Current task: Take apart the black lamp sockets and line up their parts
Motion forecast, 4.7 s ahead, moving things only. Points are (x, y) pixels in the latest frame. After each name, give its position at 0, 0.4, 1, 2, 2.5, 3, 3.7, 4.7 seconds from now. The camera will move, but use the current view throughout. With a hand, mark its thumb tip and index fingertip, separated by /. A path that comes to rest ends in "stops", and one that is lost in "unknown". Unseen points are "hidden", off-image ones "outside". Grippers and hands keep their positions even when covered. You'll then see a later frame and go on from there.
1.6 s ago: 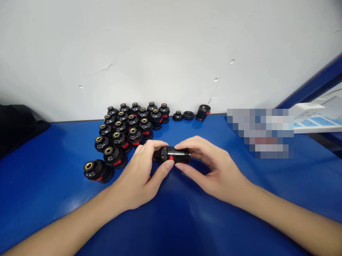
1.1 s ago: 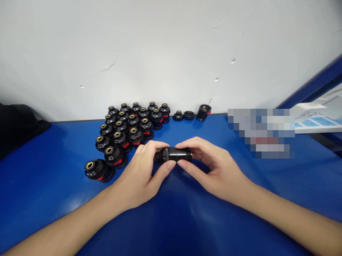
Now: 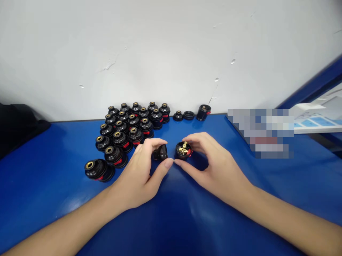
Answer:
black lamp socket body with red switch: (183, 150) (182, 147) (203, 122) (205, 120) stops
black domed socket cap: (161, 153) (160, 152) (161, 152) (170, 158) (181, 116) (177, 113) hidden (177, 113)
black lamp socket body with red switch: (165, 114) (165, 114) (165, 114) (165, 114) (165, 114) (165, 114) (165, 117) (170, 133)
black domed socket cap: (165, 108) (165, 108) (165, 108) (165, 108) (165, 108) (165, 108) (164, 111) (169, 129)
left hand: (169, 161)/(167, 144) (168, 160)/(166, 145) (169, 160)/(166, 143) (175, 166)/(173, 152) (170, 161)/(170, 140) (170, 161)/(170, 141) (169, 160)/(170, 142) (163, 159)/(165, 144)
right hand: (180, 158)/(182, 143) (189, 156)/(180, 149) (195, 141)/(199, 116) (181, 160)/(170, 157) (186, 113)/(177, 115) (178, 111)/(172, 114) (176, 114)/(159, 107) (171, 134)/(164, 127)

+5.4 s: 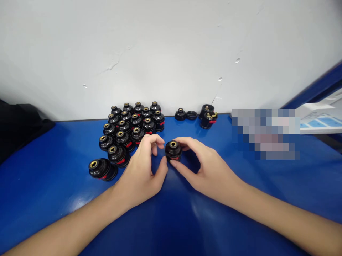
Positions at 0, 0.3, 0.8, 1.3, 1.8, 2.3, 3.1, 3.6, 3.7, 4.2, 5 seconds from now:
black domed socket cap: (173, 147) (162, 151) (164, 156) (162, 155) (161, 155) (162, 155) (162, 156) stops
left hand: (162, 159)/(165, 144) (168, 162)/(172, 139) (177, 164)/(174, 154) (174, 160)/(171, 154) (173, 161)/(172, 152) (174, 162)/(172, 153) (174, 163)/(172, 155) stops
right hand: (176, 159)/(170, 145) (175, 161)/(167, 143) (177, 150)/(178, 159) (181, 159)/(171, 149) (179, 156)/(173, 143) (179, 160)/(173, 146) (179, 153)/(173, 145) (177, 158)/(172, 146) (179, 154)/(172, 149) (178, 157)/(175, 148) (182, 151)/(173, 148)

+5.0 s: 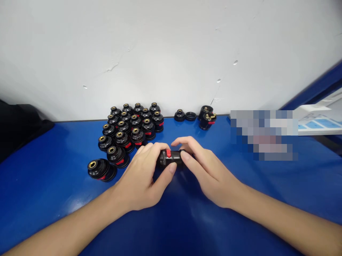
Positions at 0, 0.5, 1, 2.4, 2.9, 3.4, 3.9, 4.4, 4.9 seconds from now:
black threaded socket ring: (183, 155) (184, 155) (184, 157) (189, 152) (188, 158) (188, 153) (189, 154) (189, 158) (188, 153)
right hand: (181, 152)/(173, 149) (180, 153)/(171, 145) (185, 147)/(174, 148) (185, 148)/(176, 143) (188, 144)/(178, 144) (188, 148)/(177, 141) (188, 145)/(177, 144) (188, 143)/(173, 143) (187, 148)/(175, 143)

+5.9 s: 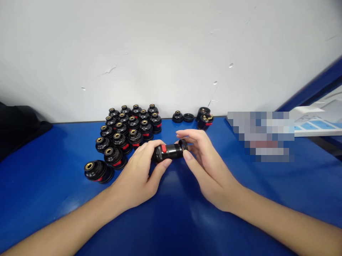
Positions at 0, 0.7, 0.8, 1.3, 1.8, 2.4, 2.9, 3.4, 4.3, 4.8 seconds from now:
black lamp socket body with red switch: (171, 151) (175, 155) (175, 155) (175, 155) (175, 155) (175, 155) (175, 154) (176, 157) (177, 157) (177, 160)
black threaded socket ring: (183, 146) (189, 112) (188, 112) (186, 114) hidden hidden (188, 115) stops
left hand: (168, 160)/(168, 149) (169, 163)/(170, 152) (169, 163)/(170, 153) (169, 163)/(170, 153) (169, 163)/(170, 153) (169, 163)/(170, 153) (169, 162)/(166, 148) (171, 164)/(166, 158) (169, 167)/(169, 152) (168, 165)/(169, 152)
right hand: (185, 151)/(177, 134) (189, 114)/(188, 119) (187, 113)/(187, 117) (190, 112)/(186, 116) (182, 115)/(175, 111) (181, 115)/(178, 114) (172, 133)/(179, 149) (176, 163)/(170, 156) (179, 159)/(174, 149) (179, 169)/(176, 155)

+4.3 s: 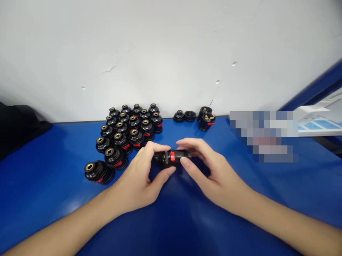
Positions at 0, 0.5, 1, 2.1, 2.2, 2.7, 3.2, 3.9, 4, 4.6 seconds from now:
black lamp socket body with red switch: (180, 158) (180, 161) (179, 159) (178, 153) (179, 152) (196, 137) (207, 131) (210, 130) stops
black domed socket cap: (162, 158) (161, 159) (160, 157) (162, 152) (161, 152) (161, 151) (162, 152) (169, 160) (170, 161) (173, 153)
left hand: (171, 168)/(171, 153) (170, 165)/(171, 153) (170, 164)/(170, 152) (167, 160)/(164, 142) (166, 159)/(163, 142) (167, 158)/(162, 141) (168, 159)/(163, 141) (175, 171)/(171, 142) (177, 172)/(172, 142) (169, 162)/(172, 149)
right hand: (181, 160)/(176, 150) (182, 170)/(179, 156) (183, 167)/(177, 158) (186, 164)/(178, 157) (186, 163)/(177, 154) (193, 153)/(192, 134) (198, 146)/(204, 128) (183, 171)/(172, 167) (183, 171)/(173, 170) (185, 162)/(172, 148)

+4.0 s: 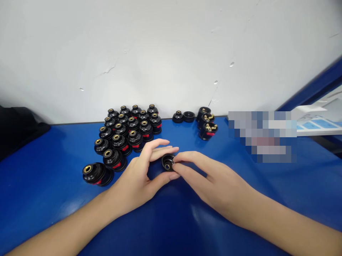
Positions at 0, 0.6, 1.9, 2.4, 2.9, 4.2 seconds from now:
black domed socket cap: (168, 162) (172, 155) (180, 111) (176, 114) stops
assembled black lamp socket: (156, 124) (156, 124) (156, 124) (156, 124) (156, 124) (173, 150)
left hand: (175, 174)/(170, 144) (168, 163)/(170, 150) (165, 161)/(172, 147) (164, 160)/(170, 148) (162, 159)/(169, 148) (164, 162)/(167, 138)
right hand: (182, 173)/(172, 171) (184, 163)/(171, 149) (184, 114)/(181, 111) (182, 115)/(179, 114) (177, 113)/(174, 110) (177, 160)/(169, 140)

